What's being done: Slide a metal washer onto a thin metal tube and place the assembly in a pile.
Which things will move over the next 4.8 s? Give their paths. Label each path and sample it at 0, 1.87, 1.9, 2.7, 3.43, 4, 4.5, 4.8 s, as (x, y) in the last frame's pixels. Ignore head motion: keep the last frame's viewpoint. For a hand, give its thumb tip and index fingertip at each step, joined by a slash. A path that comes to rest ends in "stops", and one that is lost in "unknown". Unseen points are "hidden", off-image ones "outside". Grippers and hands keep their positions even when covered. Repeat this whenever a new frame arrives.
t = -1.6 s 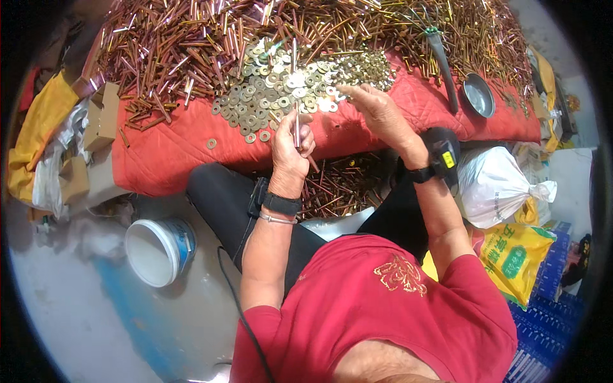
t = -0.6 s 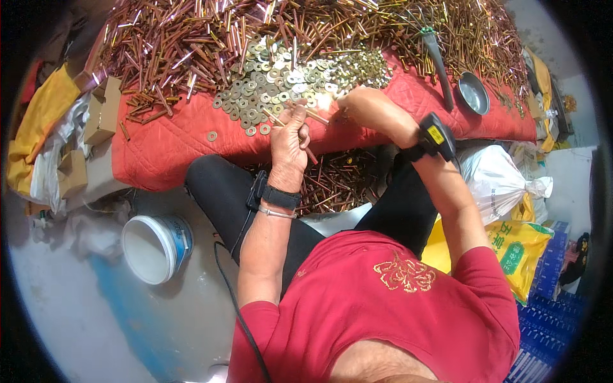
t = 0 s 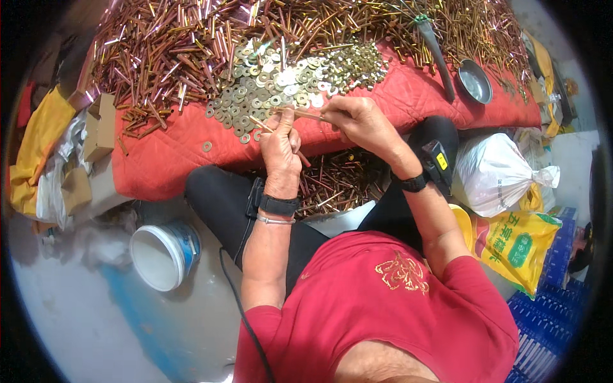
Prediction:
copper-colored metal tube: (301, 114) (318, 133) (319, 133) (316, 136) (324, 130) stops
copper-colored metal tube: (278, 137) (295, 128) (296, 128) (295, 131) (300, 126) stops
left hand: (287, 107)/(289, 111) (319, 124)/(329, 130) (319, 124)/(328, 131) (318, 122)/(329, 131) (326, 126)/(330, 135) stops
right hand: (329, 117)/(325, 113) (338, 110)/(330, 80) (338, 110)/(331, 78) (337, 108)/(335, 106) (341, 105)/(337, 107) (340, 103)/(329, 76) (335, 107)/(329, 78) (336, 109)/(328, 81)

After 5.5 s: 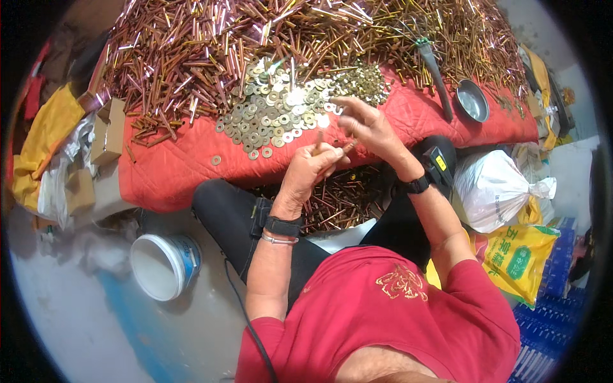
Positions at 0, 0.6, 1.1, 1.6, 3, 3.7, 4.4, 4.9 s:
copper-colored metal tube: (318, 146) (284, 142) (296, 149) (309, 142) (313, 141) (309, 153) (325, 157) (330, 163)
copper-colored metal tube: hidden hidden (309, 175) (310, 174) (313, 178) (313, 181) (322, 188) (329, 193)
left hand: (336, 149)/(343, 161) (277, 130)/(302, 135) (287, 132)/(300, 133) (297, 127)/(305, 126) (297, 134)/(303, 136) (308, 133)/(312, 135) (328, 146)/(331, 148) (335, 149)/(342, 153)
right hand: (342, 117)/(334, 104) (322, 71)/(325, 77) (345, 124)/(337, 119) (348, 125)/(345, 123) (329, 108)/(316, 108) (335, 120)/(326, 115) (349, 135)/(339, 118) (358, 140)/(347, 122)

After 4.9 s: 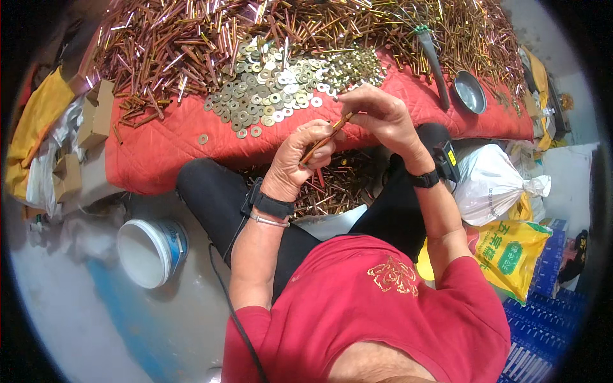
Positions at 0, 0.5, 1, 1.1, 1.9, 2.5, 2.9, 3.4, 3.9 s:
copper-colored metal tube: (321, 143) (324, 147) (328, 133) (330, 131) (328, 130) (325, 129) (330, 131) hidden hidden
copper-colored metal tube: (319, 174) hidden hidden hidden hidden hidden hidden (304, 124) (295, 110)
left hand: (327, 128)/(334, 133) (331, 134)/(332, 136) (334, 130)/(333, 135) (332, 127)/(331, 133) (331, 127)/(330, 132) (329, 128)/(329, 132) (328, 129)/(330, 134) (319, 130)/(324, 114) (301, 116)/(296, 111)
right hand: (352, 119)/(340, 100) (354, 120)/(348, 119) (349, 119)/(348, 131) (352, 104)/(341, 97) (339, 110)/(335, 86) (336, 113)/(330, 90) (333, 114)/(328, 93) (337, 58)/(335, 55) (348, 62)/(349, 62)

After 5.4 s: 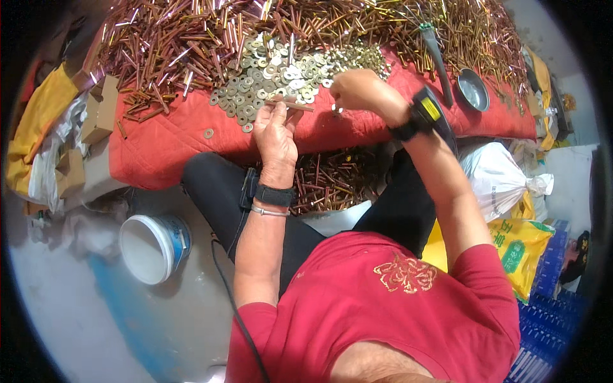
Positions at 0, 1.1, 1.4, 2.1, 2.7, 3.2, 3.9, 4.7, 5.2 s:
copper-colored metal tube: (289, 105) (337, 123) (298, 108) (329, 118) (330, 119) (329, 123) (326, 123) (323, 149) hidden
left hand: (279, 102)/(279, 98) (331, 117)/(333, 119) (294, 104)/(303, 103) (329, 115)/(330, 116) (329, 116)/(330, 118) (330, 119)/(331, 121) (325, 119)/(326, 121) (321, 109)/(319, 107) (268, 53)/(261, 53)
right hand: (343, 102)/(343, 97) (358, 91)/(349, 89) (345, 94)/(348, 89) (347, 103)/(345, 97) (351, 98)/(344, 91) (345, 101)/(336, 78) (337, 109)/(331, 86) (334, 59)/(335, 49) (333, 27)/(335, 24)

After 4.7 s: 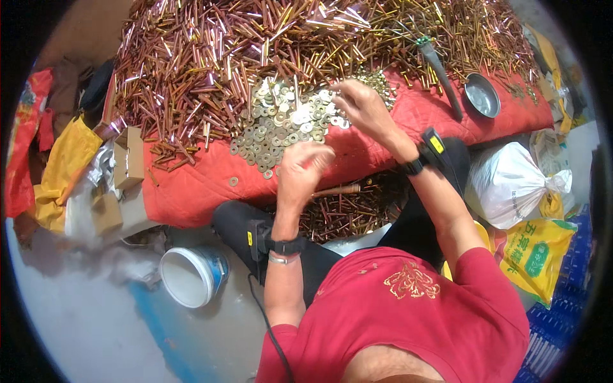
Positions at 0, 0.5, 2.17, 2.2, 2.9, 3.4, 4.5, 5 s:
copper-colored metal tube: hidden (274, 89) (320, 150) (321, 149) (312, 146) (339, 154) (340, 163) (342, 169)
left hand: (329, 154)/(328, 151) (274, 98)/(268, 98) (317, 140)/(320, 139) (315, 141)/(318, 138) (305, 144)/(305, 141) (330, 149)/(333, 150) (335, 164)/(340, 164) (340, 167)/(343, 167)
right hand: (335, 100)/(335, 89) (329, 64)/(331, 61) (348, 126)/(347, 123) (346, 127)/(345, 123) (353, 149)/(343, 140) (355, 118)/(343, 114) (354, 145)/(356, 147) (350, 146)/(338, 127)

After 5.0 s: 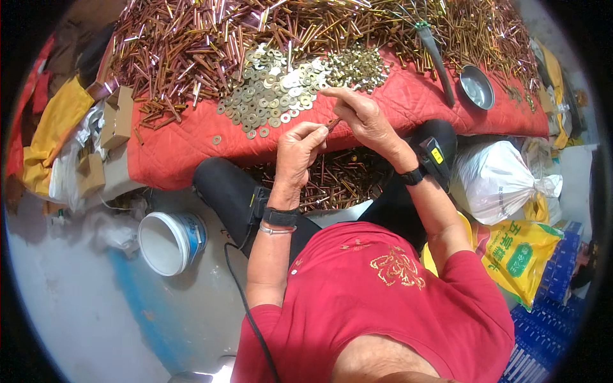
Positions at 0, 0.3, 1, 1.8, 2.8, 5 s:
handful of copper-colored tubes: hidden hidden hidden hidden (176, 60) (233, 86)
left hand: (324, 129)/(326, 130) (320, 129)/(323, 130) (318, 128)/(321, 130) (316, 130)/(319, 132) (199, 62)/(175, 41) (217, 71)/(228, 67)
right hand: (336, 109)/(325, 88) (333, 110)/(324, 86) (336, 107)/(335, 79) (324, 115)/(316, 109) (334, 117)/(328, 113) (358, 104)/(353, 99)

